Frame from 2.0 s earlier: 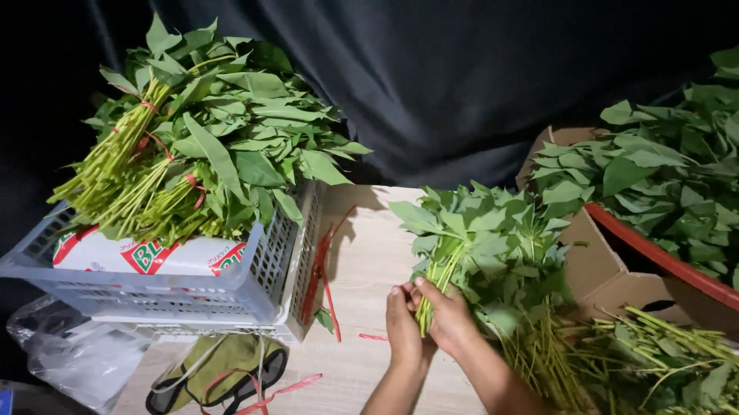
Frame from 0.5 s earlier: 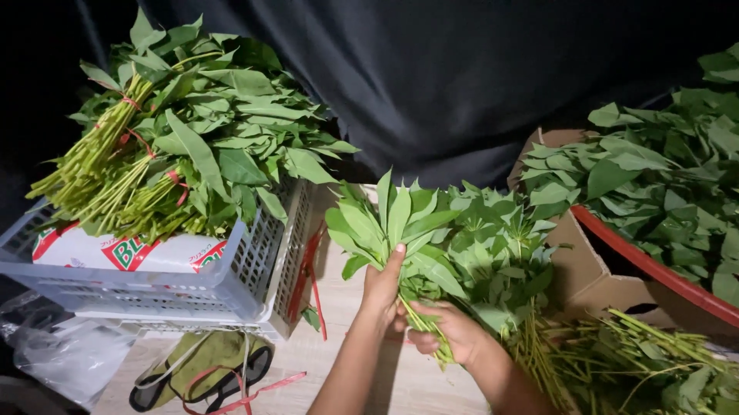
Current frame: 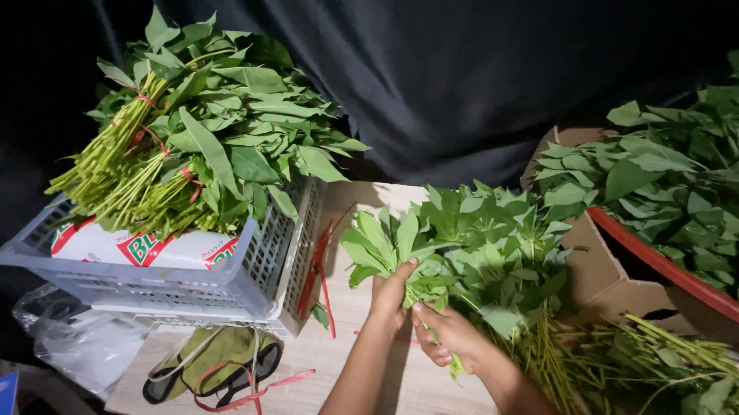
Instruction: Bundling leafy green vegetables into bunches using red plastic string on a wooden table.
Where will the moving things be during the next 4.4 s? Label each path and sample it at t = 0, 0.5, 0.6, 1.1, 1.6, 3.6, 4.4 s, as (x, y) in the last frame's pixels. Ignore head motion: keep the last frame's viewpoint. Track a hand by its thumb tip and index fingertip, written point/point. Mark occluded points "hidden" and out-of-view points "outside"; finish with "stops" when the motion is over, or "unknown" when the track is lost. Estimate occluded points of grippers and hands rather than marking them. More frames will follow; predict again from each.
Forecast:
bunch of leafy greens: (406, 271) (413, 267) (405, 273) (401, 266) (400, 262) (438, 228) (427, 231)
red plastic string: (328, 305) (328, 305) (328, 305) (328, 305) (328, 305) (349, 252) (354, 285)
left hand: (416, 259)/(387, 275) (402, 286)/(429, 312) (390, 266)/(435, 270) (404, 260)/(409, 268) (400, 258)/(382, 268) (350, 273)/(344, 281) (325, 304)/(320, 295)
right hand: (413, 304)/(419, 329) (434, 296)/(427, 317) (432, 302)/(427, 321) (431, 330)/(415, 345) (423, 312)/(414, 325) (450, 254)/(441, 265) (439, 257)/(431, 269)

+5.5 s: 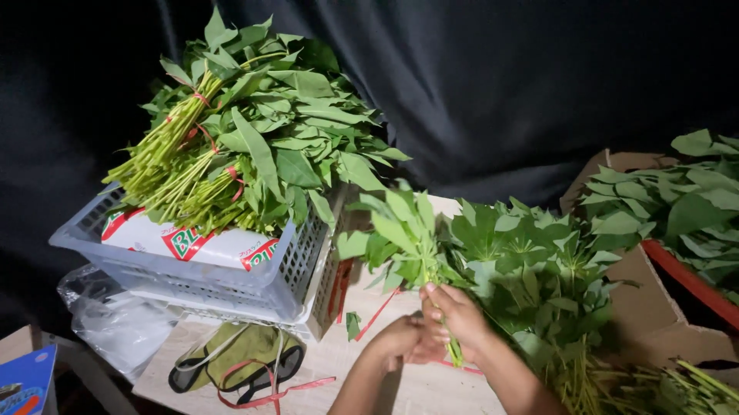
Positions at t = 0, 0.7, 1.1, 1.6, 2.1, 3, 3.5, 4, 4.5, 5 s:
bunch of leafy greens: (418, 256) (393, 280) (398, 281) (423, 253) (403, 294) (404, 295) (403, 298) (396, 300) (395, 334) (398, 335)
red plastic string: hidden hidden hidden hidden (443, 304) (420, 335) (418, 334) (428, 321) (413, 341) (421, 323)
left hand: (434, 323)/(438, 330) (413, 298)/(421, 300) (404, 294)/(410, 295) (436, 343)/(430, 347) (421, 324)/(411, 330) (418, 341)/(415, 345) (394, 339)/(399, 344) (401, 327)/(401, 334) (425, 328)/(428, 309) (421, 325)/(430, 299)
right hand: (429, 287)/(421, 301) (411, 325)/(409, 321) (426, 323)/(417, 331) (437, 287)/(425, 302) (419, 320)/(420, 337) (428, 321)/(441, 317) (426, 331)/(429, 331) (432, 350)/(435, 369) (428, 360)/(415, 359) (424, 353)/(432, 365)

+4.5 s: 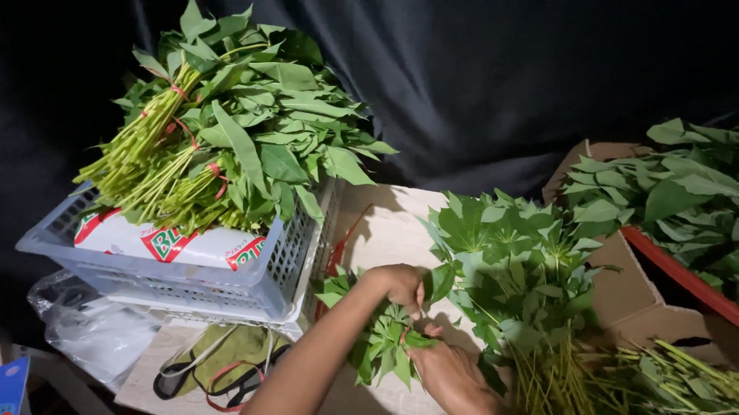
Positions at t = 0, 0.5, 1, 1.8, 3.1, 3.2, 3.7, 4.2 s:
bunch of leafy greens: (387, 329) (389, 329) (381, 293) (410, 291) (414, 285) (413, 282) (405, 290) (404, 314)
red plastic string: (405, 334) (412, 316) (422, 315) (440, 314) (441, 303) (440, 299) (434, 309) (429, 318)
left hand: (416, 321)/(419, 302) (412, 319)/(420, 293) (434, 323)/(440, 307) (442, 341)/(444, 336) (434, 331)/(423, 350) (431, 316)/(432, 330) (438, 301)/(437, 308) (441, 294)/(447, 299)
right hand: (420, 352)/(407, 353) (416, 346)/(424, 357) (434, 314)/(428, 316) (438, 310)/(427, 315) (445, 320)/(447, 328) (442, 321)/(448, 332) (437, 327)/(443, 339) (432, 332)/(443, 344)

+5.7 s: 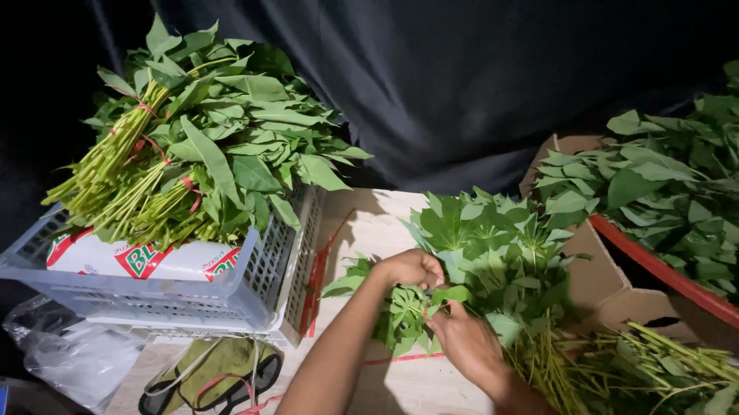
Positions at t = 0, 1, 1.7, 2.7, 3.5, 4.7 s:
bunch of leafy greens: (402, 309) (402, 314) (399, 312) (404, 288) stops
red plastic string: (425, 312) (424, 318) (424, 323) (442, 307) (435, 312) (447, 299)
left hand: (436, 283)/(440, 286) (436, 286)/(438, 289) (429, 290)/(433, 296) (425, 325)/(429, 330) (413, 337)/(412, 337) (436, 328)/(436, 332)
right hand: (429, 324)/(440, 334) (428, 330)/(439, 340) (427, 329)/(435, 334) (443, 312)/(448, 307) (436, 318)/(439, 314) (447, 328)/(448, 313)

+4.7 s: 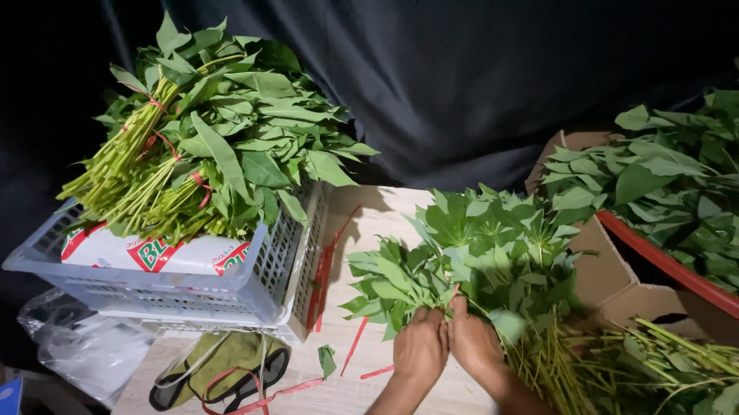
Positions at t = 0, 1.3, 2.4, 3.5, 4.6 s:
bunch of leafy greens: (410, 288) (415, 289) (405, 290) (399, 290) (395, 293)
red plastic string: (453, 295) (447, 313) (453, 301) hidden hidden
left hand: (441, 324)/(441, 328) (420, 346)/(414, 352) (432, 330)/(435, 336) (434, 325)/(436, 327) (440, 315)/(438, 318)
right hand: (452, 323)/(453, 309) (453, 320)/(454, 304) (443, 330)/(450, 324) (440, 335)/(458, 285) (436, 338)/(452, 286)

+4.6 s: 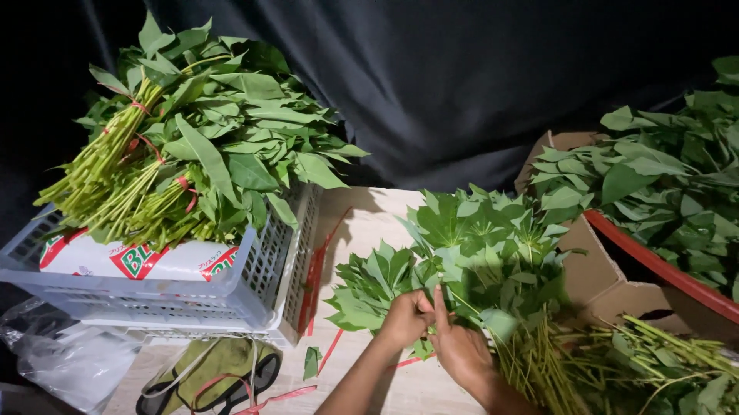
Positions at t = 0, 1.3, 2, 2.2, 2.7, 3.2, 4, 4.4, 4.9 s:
bunch of leafy greens: (387, 294) (382, 298) (391, 295) (392, 294) (393, 292) (396, 296) (395, 305) (394, 316) (394, 315)
red plastic string: hidden (423, 319) (428, 320) (428, 322) (424, 313) (417, 320) (410, 326) (403, 336) (402, 334)
left hand: (431, 315)/(429, 318) (435, 324)/(441, 322) (430, 311)/(435, 313) (430, 312)/(434, 314) (425, 309)/(431, 311) (409, 324)/(414, 321) (403, 342)/(396, 348) (396, 355)/(393, 358) (399, 329)/(401, 336)
right hand: (428, 338)/(444, 286) (425, 344)/(434, 291) (429, 335)/(452, 290) (427, 339)/(445, 294) (432, 322)/(428, 316) (424, 320)/(419, 318) (423, 325)/(414, 321) (409, 340)/(406, 337) (403, 343)/(404, 347)

